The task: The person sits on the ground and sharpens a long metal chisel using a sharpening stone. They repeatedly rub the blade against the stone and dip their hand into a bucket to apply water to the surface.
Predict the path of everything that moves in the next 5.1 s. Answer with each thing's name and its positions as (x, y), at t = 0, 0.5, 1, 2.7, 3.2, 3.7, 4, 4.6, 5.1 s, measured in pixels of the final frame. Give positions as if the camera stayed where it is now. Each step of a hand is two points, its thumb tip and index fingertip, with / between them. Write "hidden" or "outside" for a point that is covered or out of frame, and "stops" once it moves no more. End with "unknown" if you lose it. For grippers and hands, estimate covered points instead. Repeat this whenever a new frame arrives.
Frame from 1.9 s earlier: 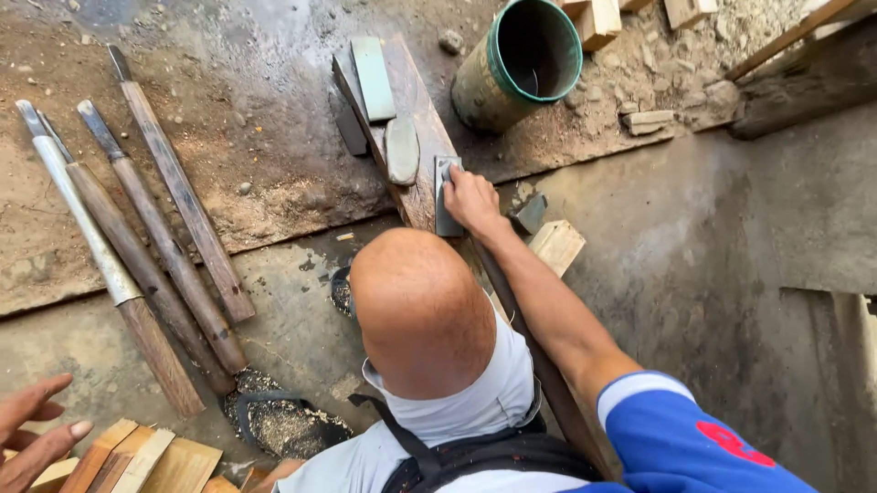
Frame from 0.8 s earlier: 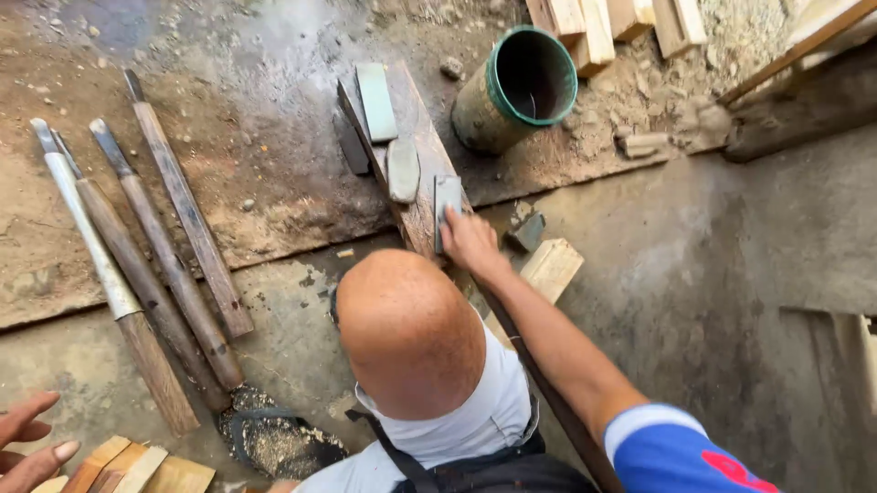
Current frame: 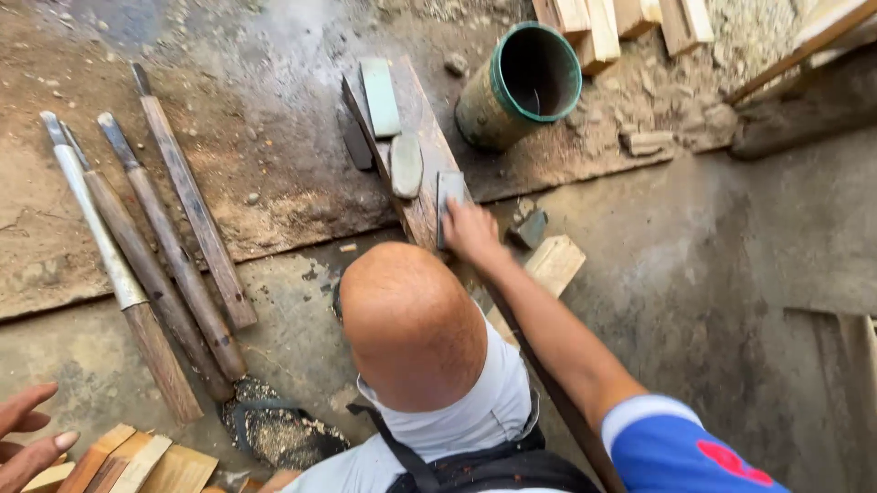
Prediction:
long chisel with dark wooden handle: (529, 356) (522, 286) (518, 301) (606, 284) (606, 255) (613, 279) (616, 264) (531, 300) (532, 306)
left hand: (69, 439)/(46, 391) (77, 434)/(55, 383) (78, 436)/(53, 388) (74, 450)/(47, 403) (74, 453)/(54, 404) (71, 446)/(43, 399) (93, 442)/(72, 395) (257, 368)/(245, 336) (426, 282)/(420, 248)
right hand: (448, 215)/(452, 207) (501, 193)/(478, 190) (519, 214)/(489, 198) (458, 226)/(449, 212) (461, 201)/(454, 186) (458, 213)/(451, 194) (468, 166)/(464, 151) (523, 188)/(492, 176) (494, 195)/(489, 167)

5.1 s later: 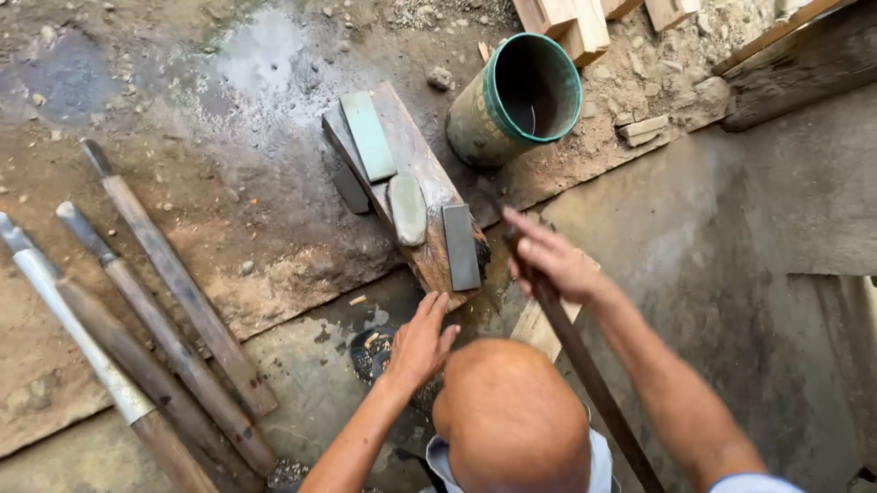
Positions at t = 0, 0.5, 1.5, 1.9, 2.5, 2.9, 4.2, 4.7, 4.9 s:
long chisel with dark wooden handle: (575, 353) (507, 273) (531, 341) (522, 335) (500, 282) (525, 326) (505, 307) (498, 287) (499, 300)
left hand: (456, 326)/(443, 289) (479, 318)/(466, 281) (489, 278)/(487, 245) (484, 280)/(481, 248) (491, 286)/(486, 251) (485, 271)/(480, 239) (490, 294)/(489, 260) (486, 289)/(483, 256) (486, 300)/(483, 267)
right hand: (521, 239)/(509, 203) (505, 295)/(513, 255) (492, 279)/(496, 243) (492, 286)/(495, 249) (491, 284)/(494, 248) (492, 285)/(493, 246) (501, 309)/(499, 273) (490, 293)/(492, 259) (491, 303)/(491, 267)

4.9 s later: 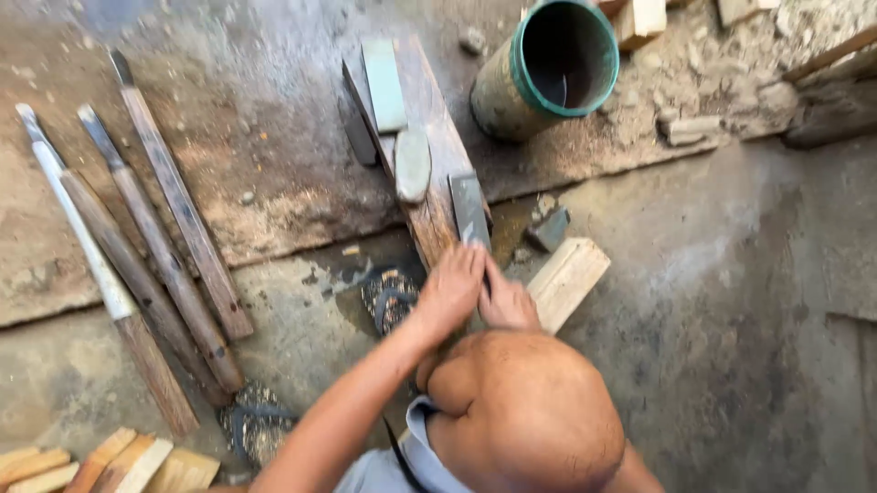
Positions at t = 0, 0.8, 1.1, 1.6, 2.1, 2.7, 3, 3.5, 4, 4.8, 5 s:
long chisel with dark wooden handle: (486, 285) (492, 310) (495, 307) (514, 284) (501, 293) (499, 290) (499, 290) (499, 289) (498, 288) (502, 303) (506, 292)
left hand: (473, 282)/(477, 248) (467, 257)/(469, 223) (467, 250)/(471, 213) (502, 269)/(507, 250) (496, 282)/(499, 266) (502, 295)/(507, 282) (503, 295)/(507, 280) (504, 295)/(504, 280) (504, 290)/(501, 280) (497, 272)/(498, 273) (498, 265)/(502, 269)
right hand: (477, 286)/(486, 251) (469, 256)/(476, 224) (471, 249)/(481, 215) (527, 266)/(496, 250) (509, 274)/(498, 266) (500, 227)/(505, 195) (480, 199)/(479, 186) (507, 205)/(500, 205) (481, 204)/(472, 205) (541, 55)/(554, 36) (523, 64)/(529, 70)

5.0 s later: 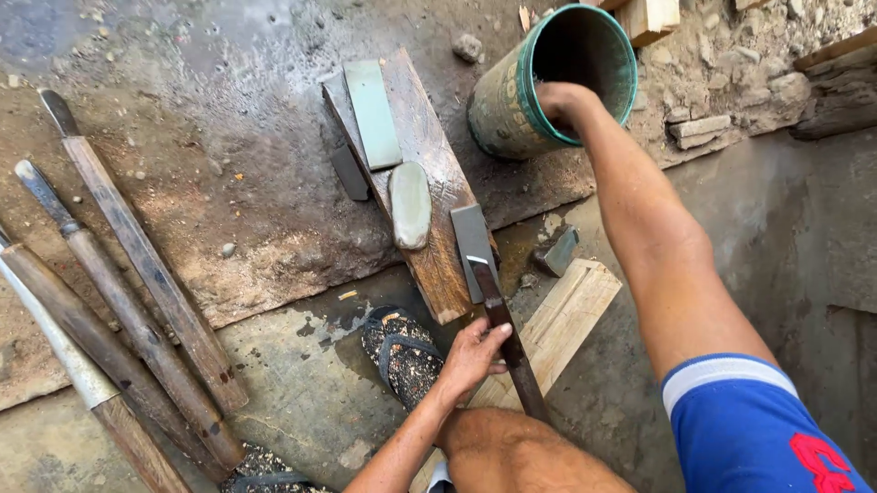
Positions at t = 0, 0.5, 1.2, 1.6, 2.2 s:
long chisel with dark wooden handle: (517, 362) (526, 376) (537, 393) (538, 396) (508, 393)
left hand: (507, 333)/(511, 333) (518, 338)/(521, 340) (528, 356)/(534, 352) (518, 355)/(526, 349) (502, 382)/(508, 381)
right hand: (522, 99)/(528, 105) (499, 227)/(500, 246) (539, 312)/(517, 308) (522, 321)/(509, 290) (482, 317)/(491, 287)

